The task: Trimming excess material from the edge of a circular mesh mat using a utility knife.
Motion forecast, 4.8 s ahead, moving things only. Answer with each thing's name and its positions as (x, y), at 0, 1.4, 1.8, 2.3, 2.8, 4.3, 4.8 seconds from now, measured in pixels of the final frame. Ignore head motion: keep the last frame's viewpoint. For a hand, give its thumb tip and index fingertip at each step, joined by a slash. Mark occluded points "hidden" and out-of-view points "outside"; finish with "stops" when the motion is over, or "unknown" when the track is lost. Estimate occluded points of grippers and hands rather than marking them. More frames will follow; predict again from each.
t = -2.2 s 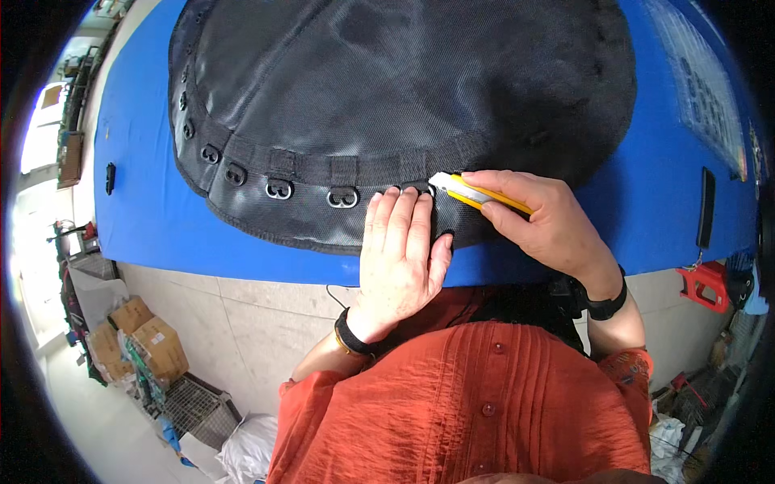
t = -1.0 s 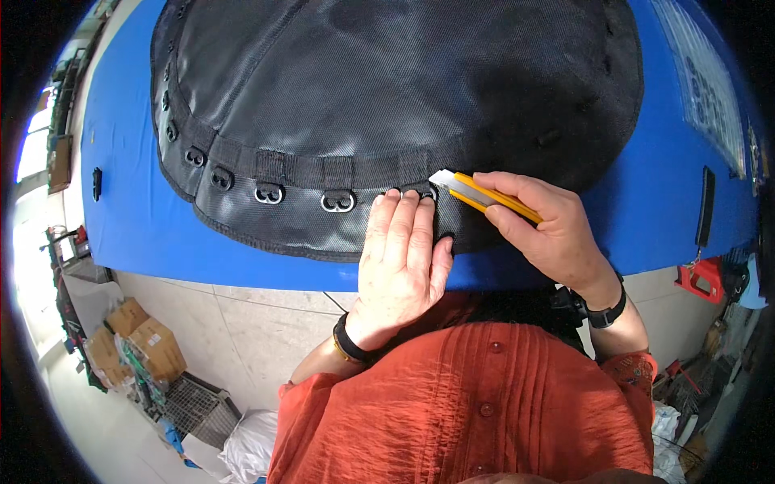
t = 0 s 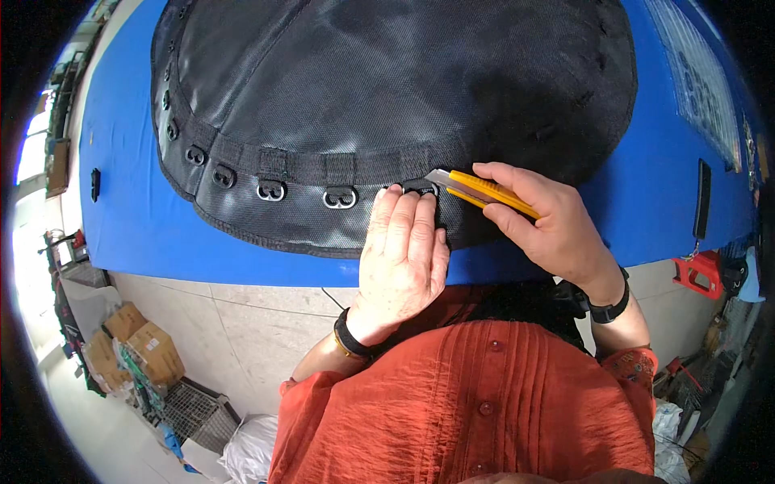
yellow utility knife: (482, 192) (474, 171) (472, 176) (481, 177) stops
right hand: (492, 206)/(483, 169) (493, 185)/(472, 159) (493, 190)/(473, 163) (501, 194)/(470, 171) (503, 190)/(469, 170) (492, 200)/(470, 181) (489, 196)/(460, 177)

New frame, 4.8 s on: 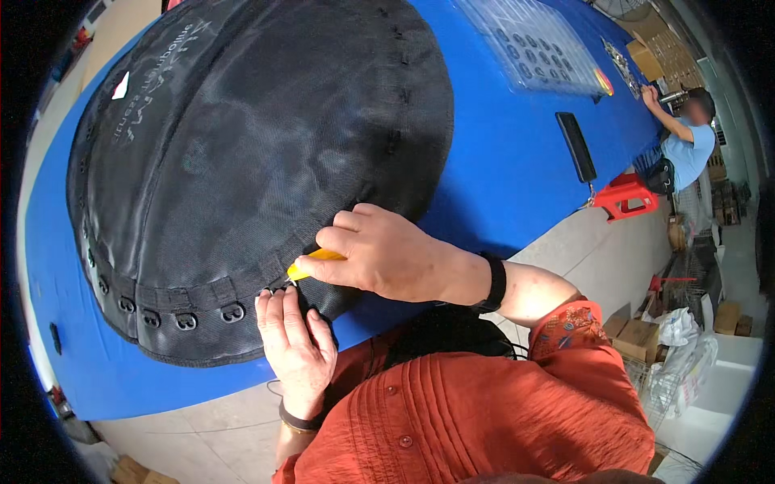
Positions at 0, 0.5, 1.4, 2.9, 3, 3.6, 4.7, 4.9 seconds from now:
right hand: (333, 271)/(304, 267) (336, 270)/(307, 265) (339, 264)/(311, 263) (345, 260)/(309, 257) (344, 261)/(308, 258) (342, 257)/(308, 255) stops

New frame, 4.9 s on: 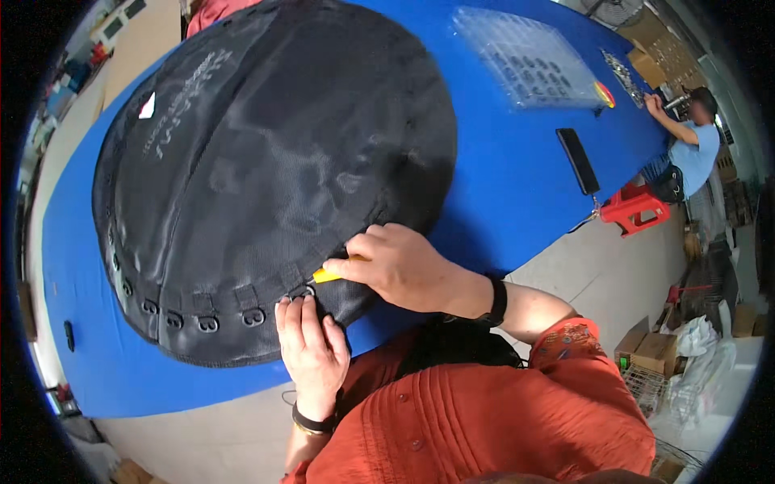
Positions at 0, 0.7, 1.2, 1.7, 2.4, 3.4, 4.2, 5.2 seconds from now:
yellow utility knife: (334, 271) (349, 224) (349, 224) (352, 219) (342, 218) (359, 221) (357, 238) (302, 247)
left hand: (324, 321)/(309, 297) (316, 311)/(300, 290) (315, 310)/(301, 289) (318, 304)/(302, 283) (307, 299)/(293, 279) (325, 306)/(309, 282) (324, 317)/(307, 292) (307, 321)/(290, 302)
right hand: (359, 274)/(332, 265) (354, 239)/(342, 215) (354, 240)/(341, 213) (354, 234)/(342, 207) (343, 235)/(331, 208) (363, 236)/(348, 210) (361, 252)/(346, 231) (311, 256)/(294, 247)

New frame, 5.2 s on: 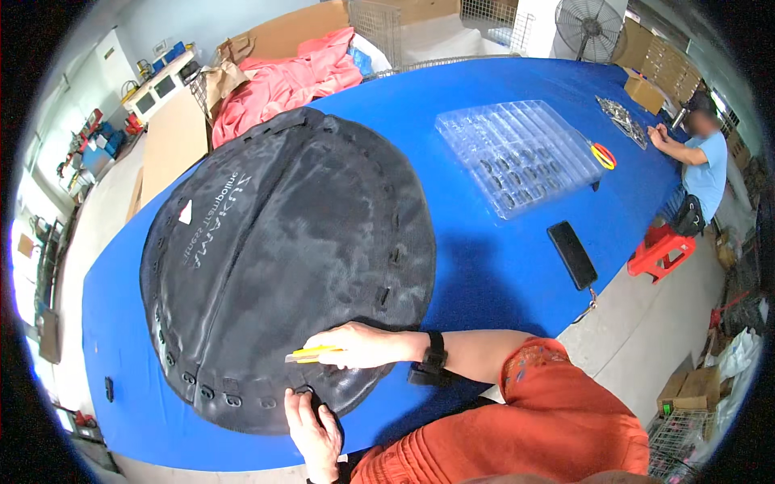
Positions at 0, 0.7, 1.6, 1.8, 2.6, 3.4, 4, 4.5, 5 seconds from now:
yellow utility knife: (314, 353) (314, 348) (319, 350) (319, 349) (333, 352) (333, 365) (330, 363) (328, 367) (332, 361)
right hand: (320, 361)/(308, 353) (318, 356)/(307, 347) (326, 360)/(313, 347) (323, 360)/(309, 346) (339, 358)/(321, 347) (344, 367)/(321, 360) (340, 367)/(318, 359) (339, 370)/(318, 363) (339, 363)/(324, 354)

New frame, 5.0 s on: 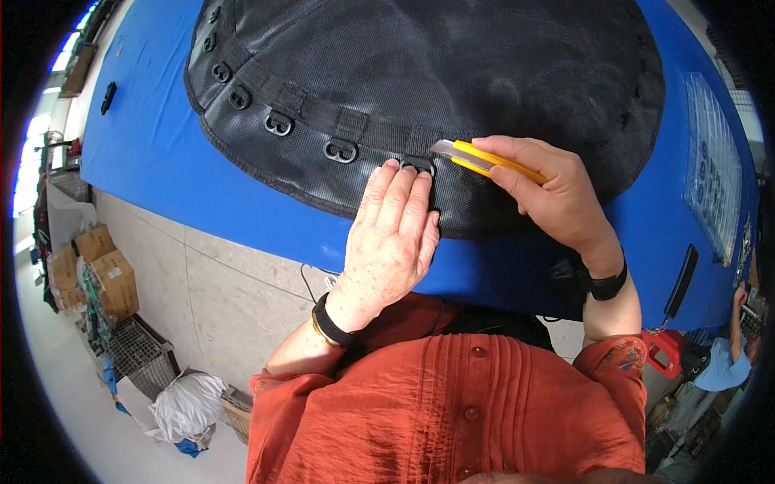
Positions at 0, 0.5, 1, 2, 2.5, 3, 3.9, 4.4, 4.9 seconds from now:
yellow utility knife: (487, 161) (486, 166) (486, 167) (460, 163) (433, 144) (409, 136) (451, 154) (479, 163) (483, 161)
right hand: (494, 170)/(481, 143) (494, 170)/(479, 154) (493, 170)/(478, 156) (463, 167)/(451, 160) (423, 153)/(426, 155) (401, 142)/(408, 142) (444, 163)/(440, 155) (480, 168)/(461, 151) (493, 164)/(477, 148)

